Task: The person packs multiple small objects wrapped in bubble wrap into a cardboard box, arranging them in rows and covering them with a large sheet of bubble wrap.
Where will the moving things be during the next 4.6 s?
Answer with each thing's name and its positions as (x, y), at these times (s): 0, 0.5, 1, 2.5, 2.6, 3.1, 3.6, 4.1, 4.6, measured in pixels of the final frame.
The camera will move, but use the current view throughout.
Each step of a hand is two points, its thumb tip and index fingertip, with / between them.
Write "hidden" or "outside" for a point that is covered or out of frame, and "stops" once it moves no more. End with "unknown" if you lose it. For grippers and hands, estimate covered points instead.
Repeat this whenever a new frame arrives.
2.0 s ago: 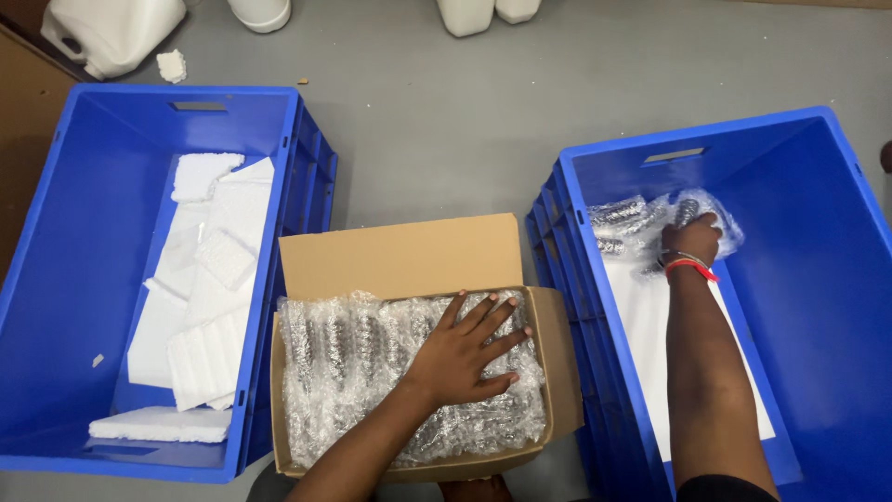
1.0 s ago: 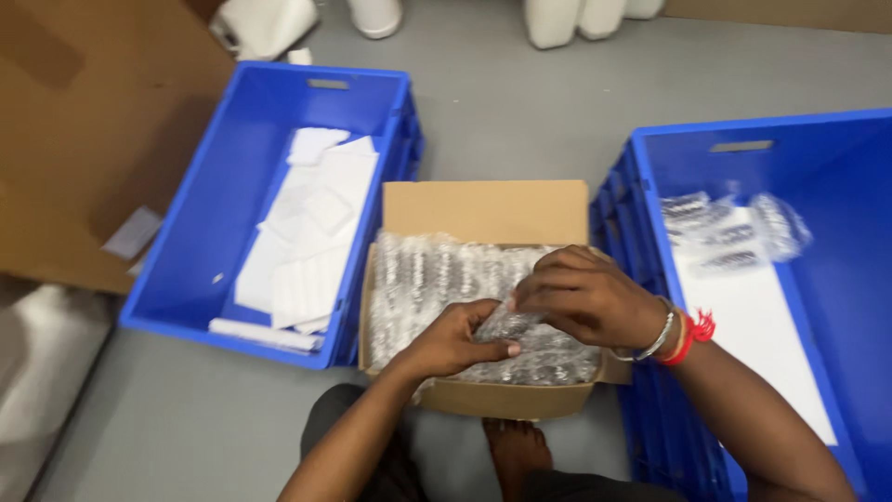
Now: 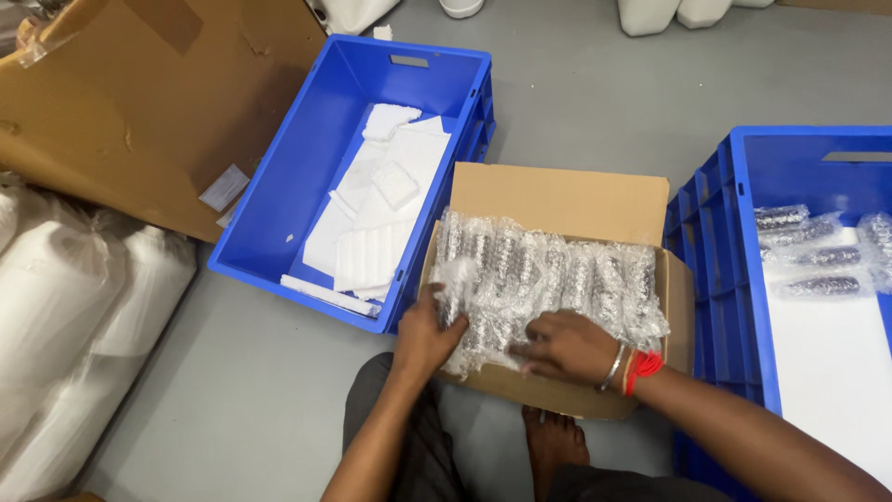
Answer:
bubble-wrapped small bottle: (452, 293) (450, 294) (444, 289) hidden hidden (469, 307) (469, 307) hidden hidden
bubble-wrapped small bottle: hidden hidden hidden hidden (758, 257) (798, 244) (505, 318) hidden hidden
left hand: (463, 318)/(440, 289) (468, 321)/(441, 306) (460, 320)/(439, 282) (484, 290)/(475, 252) (486, 297)/(469, 252) (458, 294)/(429, 257) (459, 300)/(448, 271) (492, 313)/(488, 273) (499, 321)/(516, 287)
right hand: (523, 369)/(512, 347) (510, 311)/(510, 303) (447, 247)/(436, 254) (751, 256)/(755, 253) (748, 265)/(757, 254) (824, 263)/(802, 262) (510, 328)/(512, 337) (492, 328)/(493, 333) (533, 384)/(537, 376)

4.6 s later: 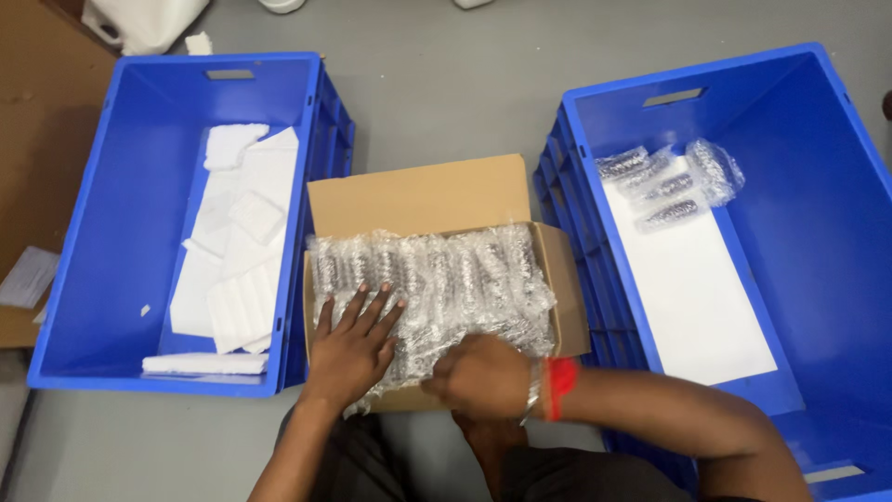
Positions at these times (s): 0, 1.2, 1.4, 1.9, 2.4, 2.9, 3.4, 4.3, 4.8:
bubble-wrapped small bottle: (670, 213) (664, 224) (591, 239) (398, 325) (415, 331) hidden hidden hidden hidden
bubble-wrapped small bottle: (670, 187) (670, 187) (670, 187) (670, 187) (670, 187) (672, 199) (673, 210) (598, 237) (428, 305)
left hand: (395, 340)/(403, 300) (393, 336)/(405, 303) (390, 338)/(386, 291) (377, 333)/(378, 298) (410, 331)/(393, 286) (419, 325)/(408, 280) (414, 327)/(406, 283) (415, 326)/(407, 284) (415, 324)/(404, 290)
right hand: (442, 397)/(443, 386) (686, 219)/(647, 215) (609, 231)/(581, 229) (391, 326)/(421, 334) (411, 341)/(429, 344) (619, 138)/(620, 153) (681, 207)/(683, 196) (646, 197)/(573, 206) (424, 329)/(423, 301)

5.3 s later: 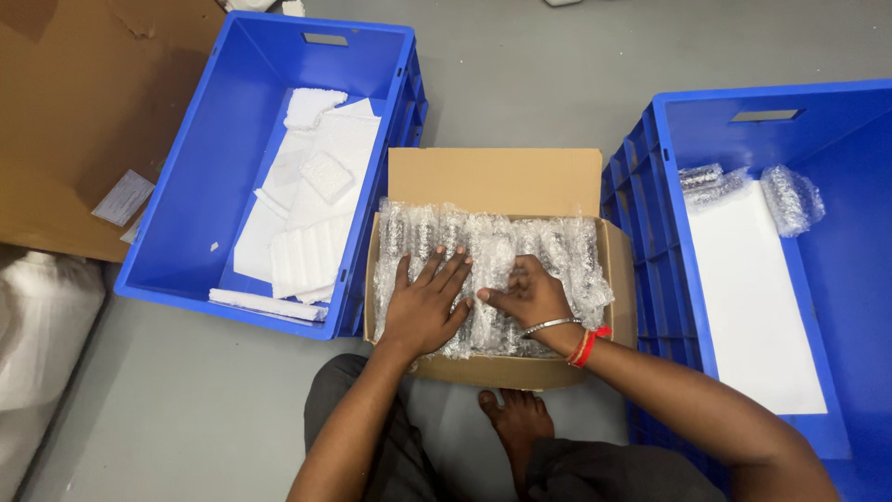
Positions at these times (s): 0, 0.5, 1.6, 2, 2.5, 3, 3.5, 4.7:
bubble-wrapped small bottle: (491, 290) (491, 302) (493, 315) (493, 315) hidden hidden hidden hidden
bubble-wrapped small bottle: (700, 177) (700, 177) (687, 180) (731, 166) (706, 222) (522, 302) (518, 311) (518, 311)
bubble-wrapped small bottle: (719, 190) (719, 190) (719, 190) (719, 190) (719, 190) (719, 190) (719, 190) (766, 210)
left hand: (467, 301)/(465, 260) (478, 296)/(471, 261) (495, 295)/(503, 260) (499, 293)/(506, 258) (499, 294)/(504, 257) (499, 298)/(507, 259) (516, 325)/(517, 274) (521, 324)/(527, 271)
right hand: (483, 296)/(511, 276) (480, 313)/(504, 319) (688, 186)/(688, 175) (710, 180)/(730, 170) (718, 221)/(705, 205) (510, 316)/(531, 291) (615, 242)/(623, 232) (770, 208)/(774, 215)

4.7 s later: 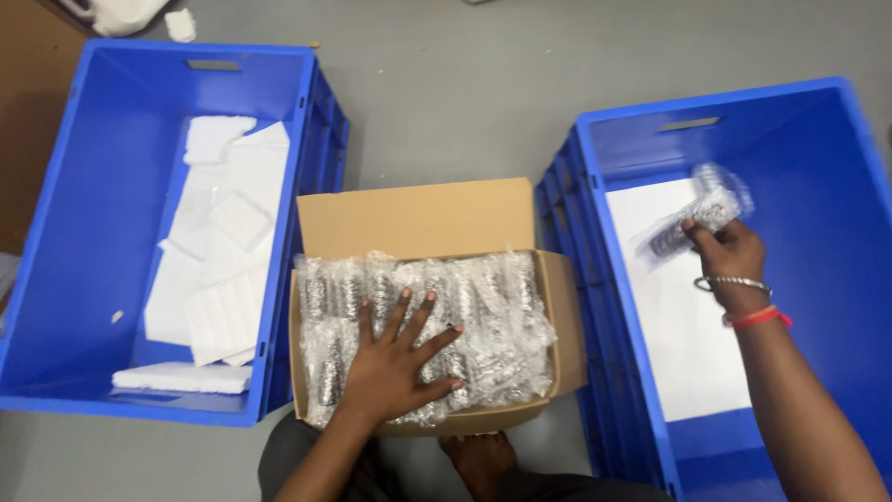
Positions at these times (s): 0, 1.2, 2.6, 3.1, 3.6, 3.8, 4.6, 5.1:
bubble-wrapped small bottle: (683, 230) (498, 365) (498, 365) hidden hidden hidden hidden hidden
loosely bubble-wrapped small bottle: (723, 188) (723, 188) (713, 216) (607, 334) (566, 365) (542, 368) (506, 362) (531, 369)
left hand: (458, 387)/(458, 328) (499, 404)/(495, 314) (499, 416)/(501, 321) (495, 413)/(495, 331) (497, 416)/(497, 329) (494, 412)/(494, 330) (493, 429)/(486, 331) (524, 410)/(530, 337)
right hand: (688, 224)/(692, 229) (531, 298)/(552, 299) (698, 228)/(690, 216) (622, 313)/(593, 307) (566, 363)/(555, 320) (552, 364)/(540, 332) (530, 384)/(507, 376) (705, 275)/(704, 263)

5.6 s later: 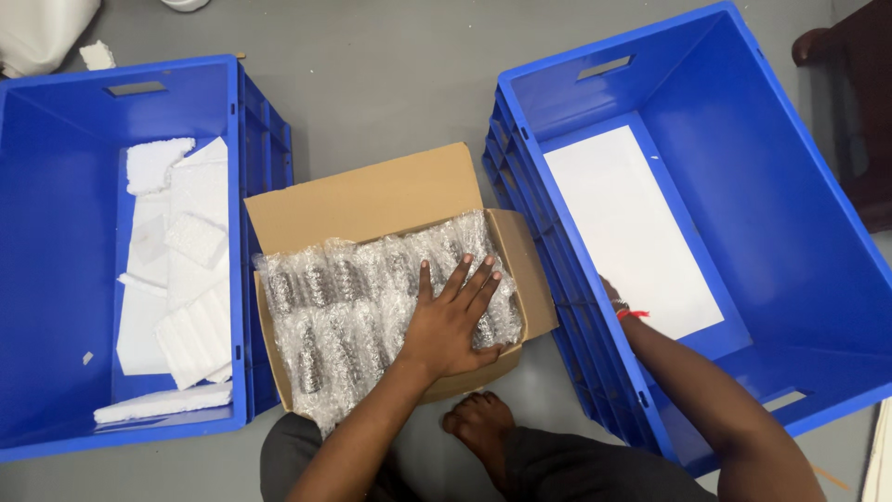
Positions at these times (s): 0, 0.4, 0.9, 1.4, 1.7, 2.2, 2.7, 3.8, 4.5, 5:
bubble-wrapped small bottle: hidden (638, 201) (526, 267) (503, 292) (499, 303) (498, 313) (506, 302) stops
left hand: (500, 348)/(493, 273) (499, 348)/(491, 272) (498, 350)/(487, 276) (487, 359)/(479, 291) (505, 359)/(485, 276) (514, 348)/(506, 273) (529, 331)/(515, 266) (337, 319)/(262, 283) (280, 325)/(231, 291) (293, 351)/(251, 336)
right hand: (581, 281)/(592, 269) (642, 224)/(617, 206) (524, 285)/(528, 280) (506, 304)/(516, 271) (504, 302)/(509, 287) (510, 334)/(509, 287) (706, 251)/(704, 230) (491, 308)/(485, 259) (482, 263)/(484, 219) (497, 231)/(503, 221)

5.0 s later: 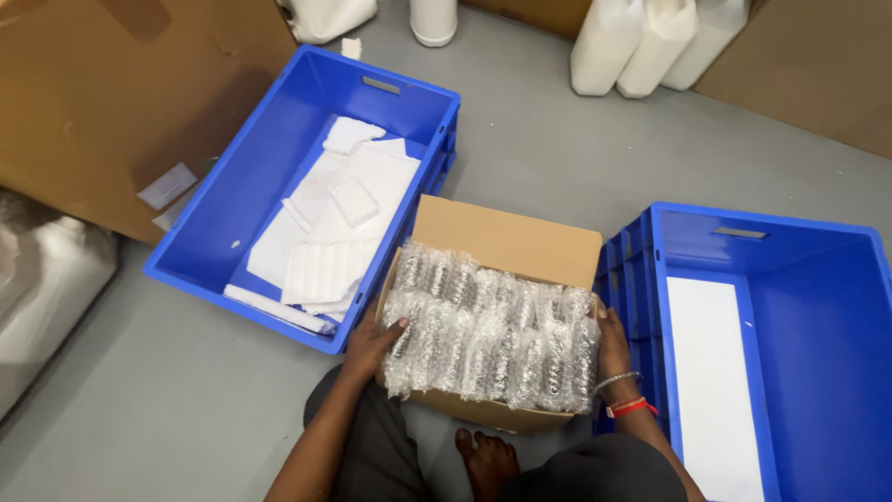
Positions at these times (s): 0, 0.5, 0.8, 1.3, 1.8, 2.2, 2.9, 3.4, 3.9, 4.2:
open cardboard box: (491, 323) (504, 326) (524, 323) (528, 327) (509, 332) stops
blue plastic crate with white liner: (760, 363) (760, 363) (756, 378) (770, 391) (762, 389) (744, 385) stops
left hand: (406, 319)/(376, 292) (429, 325)/(400, 286) (455, 334)/(426, 282) (443, 313)/(420, 289) (408, 322)/(377, 287) (391, 307)/(393, 284) (495, 374)/(492, 312) (495, 383)/(501, 318) (278, 251)/(300, 248) (309, 269)/(258, 265)
right hand: (604, 312)/(606, 308) (587, 328)/(595, 310) (606, 324)/(609, 310) (637, 350)/(617, 336) (614, 361)/(600, 348) (598, 359)/(625, 329) (560, 353)/(589, 315) (571, 364)/(605, 325) (612, 384)/(645, 353) (609, 365)/(634, 345)

